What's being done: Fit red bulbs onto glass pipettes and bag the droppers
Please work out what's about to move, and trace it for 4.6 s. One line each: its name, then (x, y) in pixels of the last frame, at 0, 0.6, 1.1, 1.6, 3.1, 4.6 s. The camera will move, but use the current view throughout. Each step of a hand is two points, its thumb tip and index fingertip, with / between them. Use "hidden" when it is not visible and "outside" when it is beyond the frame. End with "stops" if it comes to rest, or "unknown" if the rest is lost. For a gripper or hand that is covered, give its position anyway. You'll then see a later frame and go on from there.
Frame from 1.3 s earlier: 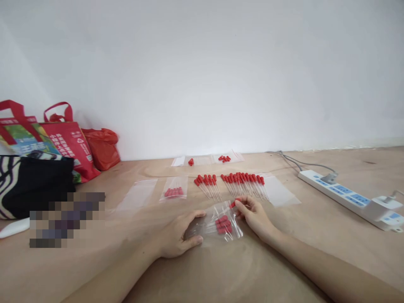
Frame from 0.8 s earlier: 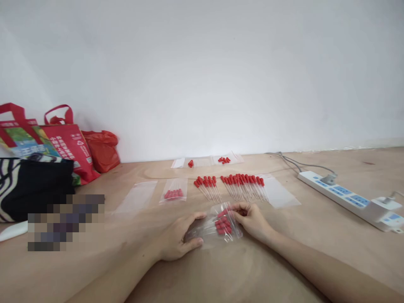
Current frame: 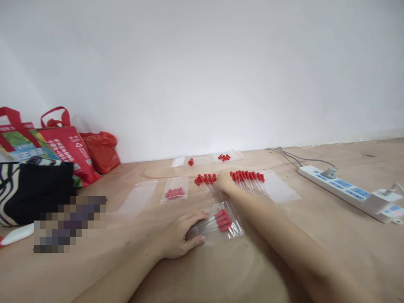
clear zip bag: (218, 222) (217, 223) (218, 222) (218, 222) (218, 219) (168, 177)
red-bulb glass dropper: (222, 180) (244, 187) (241, 194) (236, 198) (218, 212) hidden
left hand: (203, 238)/(209, 218) (203, 239)/(209, 217) (204, 237)/(209, 216) (204, 238)/(209, 215) (203, 236)/(212, 215) (171, 184)/(169, 177)
right hand: (217, 184)/(216, 180) (242, 186)/(246, 170) (244, 189)/(252, 188) (240, 192)/(247, 191) (217, 206)/(229, 206) (224, 218)/(225, 218)

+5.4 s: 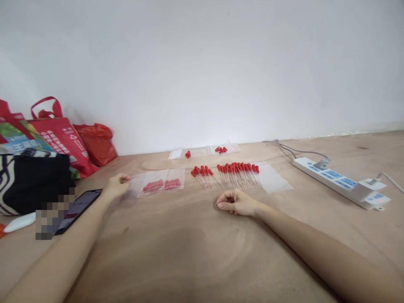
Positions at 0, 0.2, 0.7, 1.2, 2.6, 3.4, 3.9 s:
clear zip bag: (133, 188) (133, 188) (171, 186) (200, 218) (210, 216) (209, 215) (206, 214)
red-bulb glass dropper: hidden hidden hidden (213, 178) (226, 196) (208, 218) (206, 216)
right hand: (216, 208)/(218, 207) (216, 208)/(218, 207) (221, 197)/(220, 199) (217, 177)/(216, 173) (234, 187)/(235, 186) (219, 213)/(215, 215) (222, 178)/(220, 176)

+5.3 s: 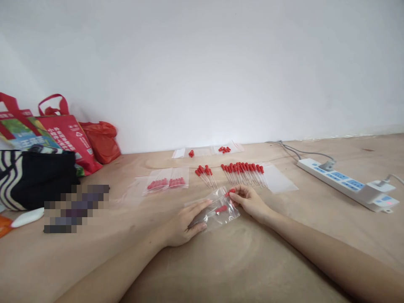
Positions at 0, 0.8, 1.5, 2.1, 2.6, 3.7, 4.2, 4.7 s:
red-bulb glass dropper: hidden hidden (225, 175) (242, 185) (224, 201) (214, 208) hidden hidden
red-bulb glass dropper: hidden hidden hidden (223, 178) (223, 178) (223, 178) (220, 175) (242, 185)
left hand: (204, 225)/(212, 202) (205, 226)/(215, 211) (207, 228)/(217, 213) (207, 228)/(215, 210) (205, 227)/(213, 203) (205, 227)/(212, 204) (204, 228)/(211, 213) (206, 234)/(213, 212)
right hand: (228, 194)/(232, 193) (222, 181)/(222, 179) (222, 179)/(224, 179) (240, 180)/(248, 174) (230, 191)/(232, 192) (225, 201)/(225, 199) (217, 174)/(219, 170) (242, 180)/(246, 167)

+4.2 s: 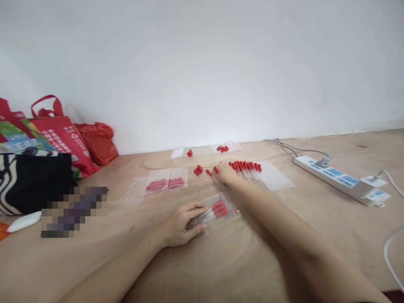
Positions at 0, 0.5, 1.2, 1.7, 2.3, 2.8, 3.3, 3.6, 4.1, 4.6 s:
red-bulb glass dropper: (218, 174) (240, 184) (229, 191) (217, 203) hidden hidden hidden hidden hidden hidden
red-bulb glass dropper: (214, 179) (214, 179) (214, 179) (214, 179) (214, 179) (213, 177) (241, 182) (239, 188) (233, 196) (220, 208)
left hand: (204, 227)/(211, 211) (206, 233)/(213, 210) (205, 231)/(210, 204) (204, 231)/(210, 204) (204, 231)/(212, 207) (204, 232)/(216, 221) (202, 231)/(214, 217) (203, 231)/(214, 217) (203, 230)/(214, 208) (204, 229)/(214, 208)
right hand: (216, 173)/(218, 169) (240, 178)/(244, 165) (232, 185)/(238, 184) (224, 198)/(225, 196) (223, 195)/(223, 198) (210, 176)/(214, 170) (241, 177)/(250, 165) (238, 182)/(244, 174) (236, 190)/(241, 188) (230, 204)/(229, 203)

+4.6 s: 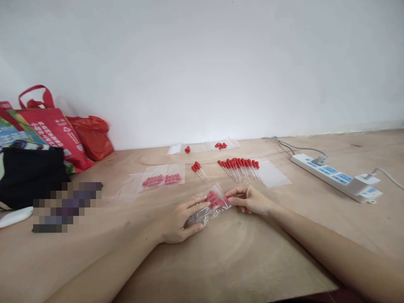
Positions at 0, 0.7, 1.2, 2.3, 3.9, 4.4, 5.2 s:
clear zip bag: (208, 207) (208, 206) (207, 205) (180, 191) (163, 177) stops
clear zip bag: hidden hidden hidden hidden (132, 184) (199, 199) (212, 211)
left hand: (200, 226)/(210, 205) (201, 226)/(211, 205) (202, 218)/(208, 197) (186, 184)/(187, 178) (117, 189)/(118, 189) (179, 202)/(188, 194) (197, 220)/(208, 208)
right hand: (227, 201)/(226, 200) (223, 198)/(230, 200) (224, 202)/(225, 193) (223, 198)/(224, 189) (226, 199)/(225, 188) (227, 198)/(224, 191) (218, 181)/(216, 181)

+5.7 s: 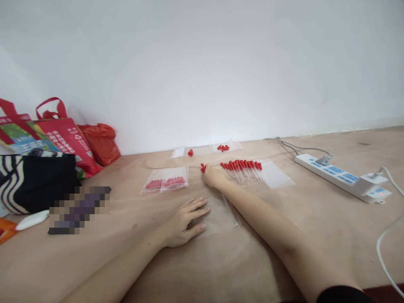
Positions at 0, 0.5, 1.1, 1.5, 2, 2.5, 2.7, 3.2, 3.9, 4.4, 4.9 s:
small bunch of red-bulb droppers: (205, 172) (223, 172) (227, 175) stops
red-bulb glass dropper: hidden hidden (230, 166) (246, 185) (248, 186) (238, 191) (229, 196) (221, 208) (219, 213) stops
red-bulb glass dropper: hidden hidden (212, 186) (212, 186) (212, 186) (212, 186) (212, 186) (212, 186) (212, 186) (230, 170) (242, 186)
right hand: (208, 173)/(208, 172) (225, 174)/(225, 170) (229, 168)/(230, 172) (241, 183)/(251, 169) (245, 183)/(252, 170) (246, 181)/(247, 181) (239, 185)/(241, 186) (230, 202)/(235, 200) (220, 184)/(221, 180) (229, 168)/(229, 156) (244, 180)/(250, 174)

